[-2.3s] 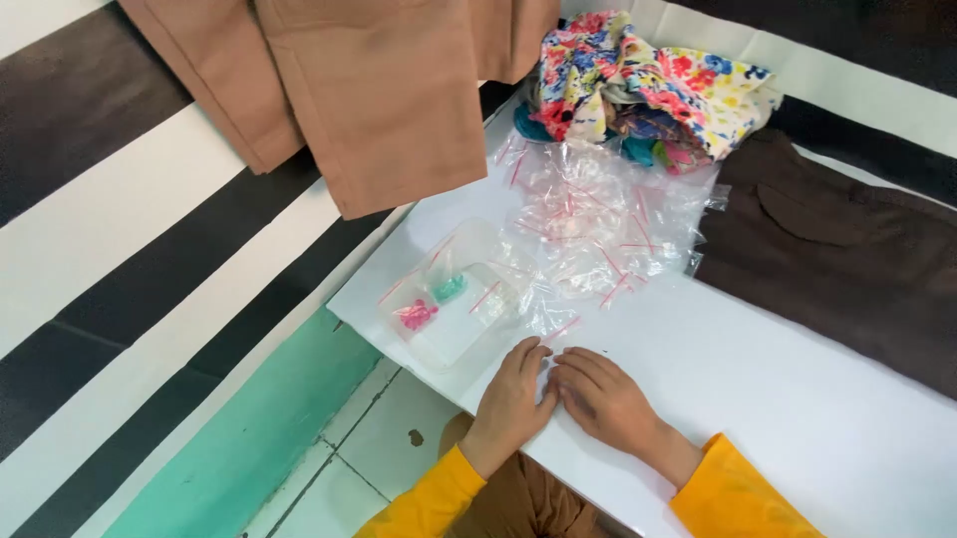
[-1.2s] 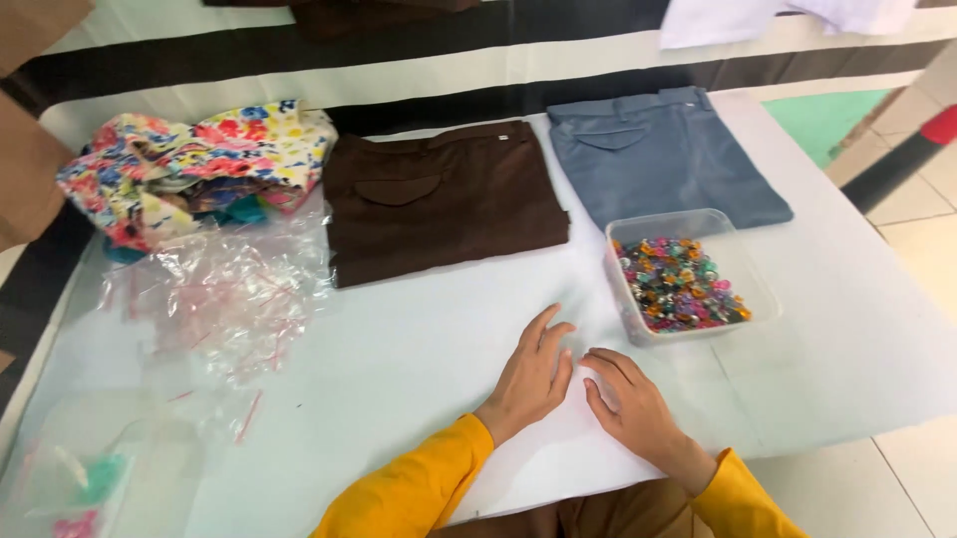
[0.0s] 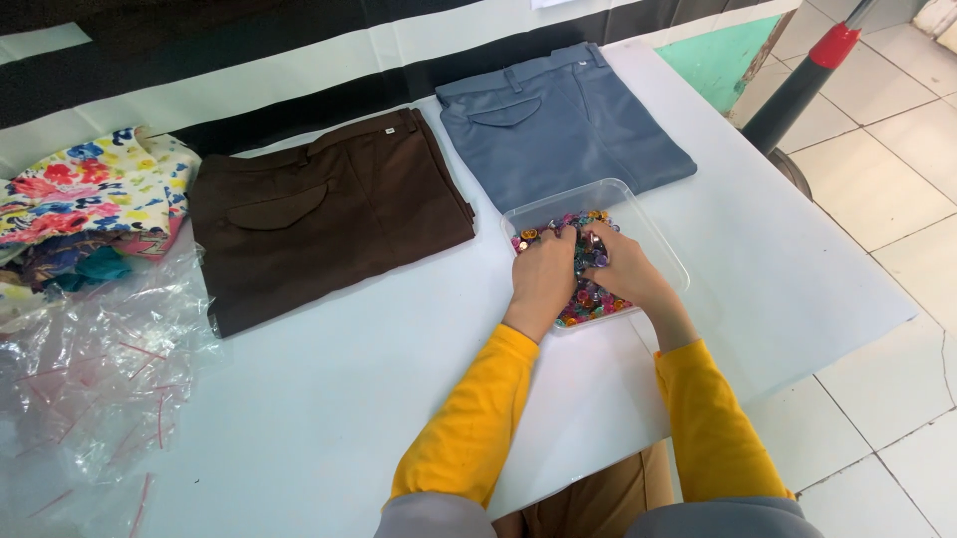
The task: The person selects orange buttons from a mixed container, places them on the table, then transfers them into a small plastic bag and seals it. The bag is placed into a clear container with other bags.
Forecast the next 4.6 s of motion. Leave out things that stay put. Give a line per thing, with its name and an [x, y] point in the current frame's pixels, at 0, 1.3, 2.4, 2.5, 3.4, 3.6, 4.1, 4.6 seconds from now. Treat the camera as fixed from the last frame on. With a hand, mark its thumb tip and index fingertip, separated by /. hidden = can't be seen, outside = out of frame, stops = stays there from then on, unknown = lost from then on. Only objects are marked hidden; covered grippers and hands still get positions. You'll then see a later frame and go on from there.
left hand: [562, 262]/[565, 243] [592, 302]/[563, 240] [572, 253]/[567, 215] [572, 257]/[568, 232] [569, 267]/[567, 264] [570, 259]/[571, 258] [571, 251]/[576, 248] [575, 261]/[573, 255]
right hand: [577, 270]/[575, 230] [580, 247]/[577, 224] [598, 232]/[588, 210] [603, 233]/[584, 212] [596, 257]/[589, 246] [593, 251]/[590, 244] [583, 252]/[582, 242] [584, 242]/[586, 238]

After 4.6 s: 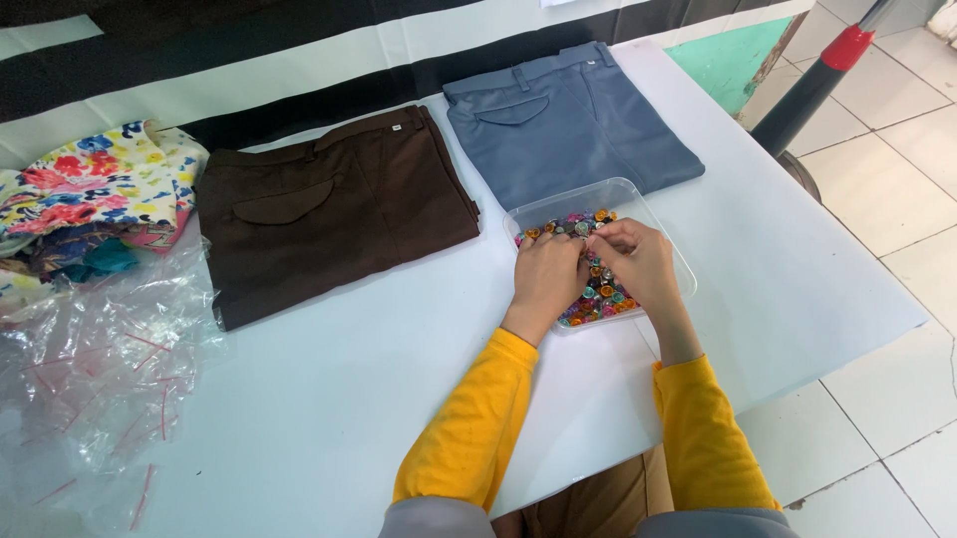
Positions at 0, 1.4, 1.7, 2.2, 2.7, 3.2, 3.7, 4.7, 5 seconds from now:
small orange button: hidden [564, 233] [433, 276] [389, 322] [426, 306] [418, 307] stops
small orange button: hidden [578, 227] [469, 285] [423, 312] [448, 298] stops
left hand: [582, 262]/[580, 256] [561, 238]/[562, 228] [435, 285]/[439, 270] [389, 332]/[388, 319] [425, 314]/[426, 306] [419, 316]/[421, 300] [417, 317]/[417, 301] [398, 312]/[390, 281] [519, 293]/[529, 277]
right hand: [592, 242]/[594, 239] [584, 223]/[585, 221] [462, 295]/[463, 278] [416, 314]/[414, 310] [441, 304]/[438, 298] [444, 301]/[439, 294] [442, 302]/[437, 295] [439, 313]/[436, 295] [574, 284]/[573, 251]

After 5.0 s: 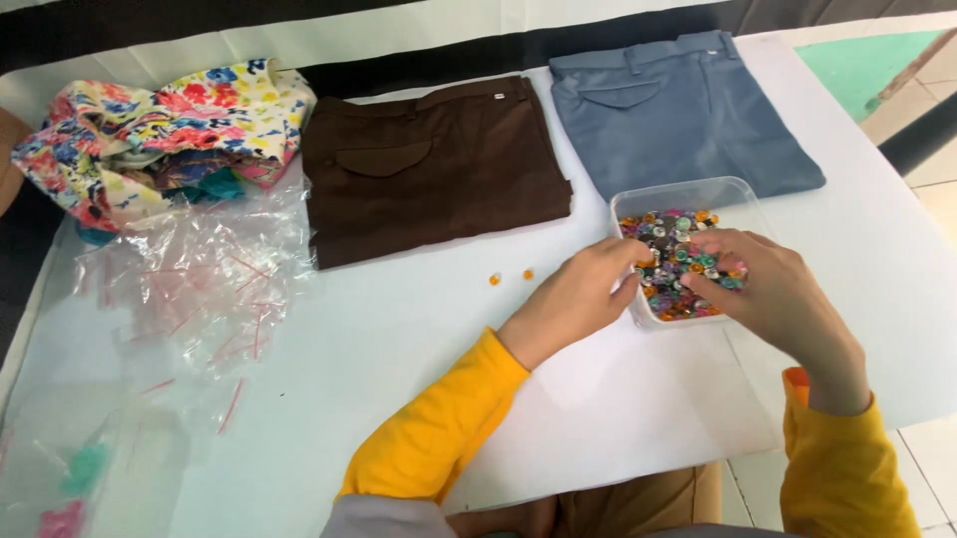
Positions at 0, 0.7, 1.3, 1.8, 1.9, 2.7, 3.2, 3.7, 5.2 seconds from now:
small orange button: hidden hidden hidden hidden hidden hidden [692, 234] [670, 231] [422, 298]
small orange button: hidden hidden hidden hidden hidden hidden hidden [704, 238] [462, 295]
left hand: [629, 279]/[645, 263] [654, 259]/[657, 245] [687, 252]/[698, 226] [677, 273]/[669, 268] [674, 272]/[668, 266] [705, 250]/[717, 222] [697, 243]/[691, 235] [671, 242]/[676, 226] [420, 309]/[424, 297]
right hand: [689, 279]/[690, 244] [687, 269]/[684, 250] [722, 247]/[710, 221] [686, 286]/[683, 235] [688, 279]/[684, 242] [724, 251]/[713, 230] [716, 251]/[725, 247] [712, 249]/[705, 232] [458, 299]/[455, 294]

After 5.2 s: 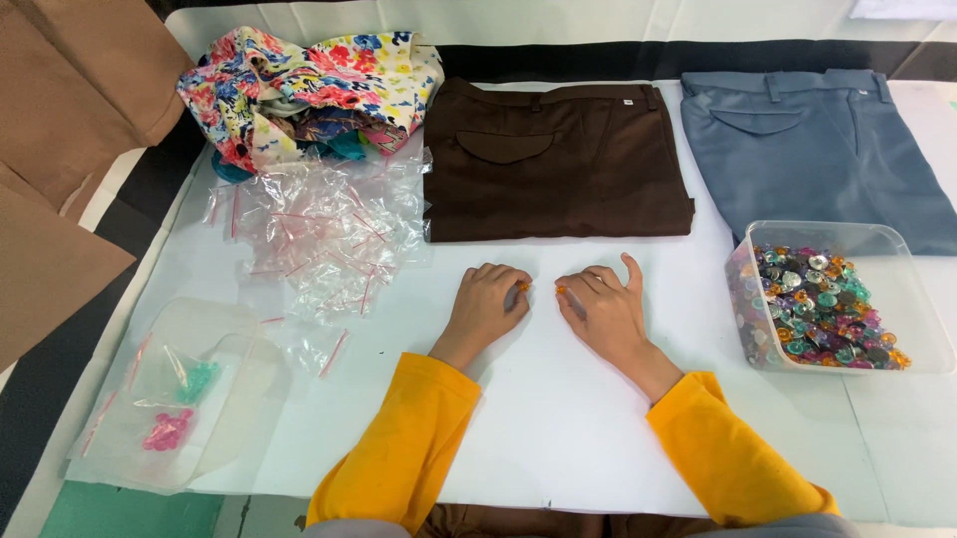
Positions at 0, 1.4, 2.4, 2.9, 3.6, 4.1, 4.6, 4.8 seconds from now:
left hand: [522, 294]/[528, 283] [522, 292]/[522, 278] [677, 313]/[689, 277] [797, 335]/[787, 334] [846, 306]/[869, 275] [809, 344]/[800, 324] [787, 316]/[796, 310] [815, 296]/[824, 295]
right hand: [563, 291]/[560, 286] [554, 289]/[553, 282] [764, 297]/[758, 271] [810, 363]/[812, 312] [859, 308]/[858, 273] [809, 343]/[816, 292] [814, 323]/[812, 297] [839, 317]/[830, 297]

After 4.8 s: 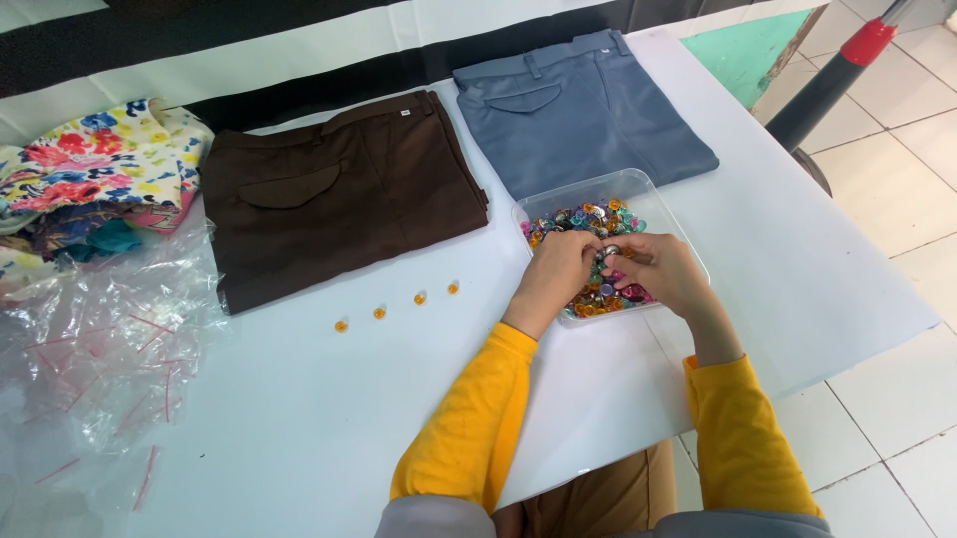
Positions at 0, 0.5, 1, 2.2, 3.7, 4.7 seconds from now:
small orange button: hidden hidden hidden [458, 302] [421, 326] [423, 325]
small orange button: hidden hidden [632, 227] [550, 263] [462, 312] [460, 310]
left hand: [589, 251]/[599, 247] [598, 242]/[601, 216] [600, 240]/[609, 220] [463, 306]/[463, 296] [427, 328]/[425, 322] [427, 331]/[426, 317]
right hand: [610, 264]/[602, 248] [637, 254]/[616, 220] [631, 236]/[622, 210] [554, 264]/[536, 258] [469, 314]/[458, 305] [462, 318]/[453, 304]

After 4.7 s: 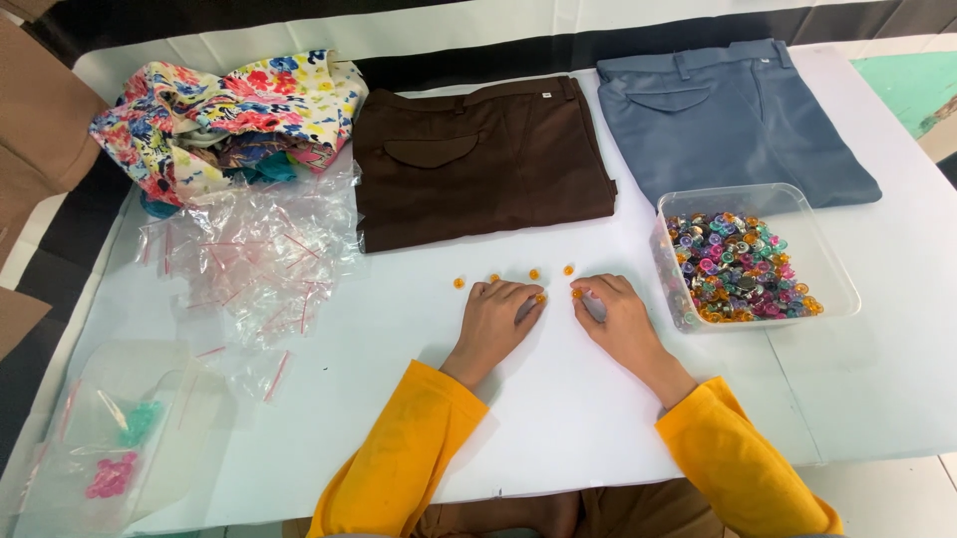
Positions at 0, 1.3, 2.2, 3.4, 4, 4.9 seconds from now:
left hand: [542, 305]/[542, 292] [704, 293]/[699, 289] [734, 255]/[735, 239] [720, 254]/[745, 229] [743, 252]/[746, 235] [474, 315]/[474, 304]
right hand: [577, 300]/[572, 285] [696, 327]/[710, 272] [752, 261]/[748, 237] [777, 253]/[764, 227] [739, 259]/[742, 250] [514, 315]/[512, 310]

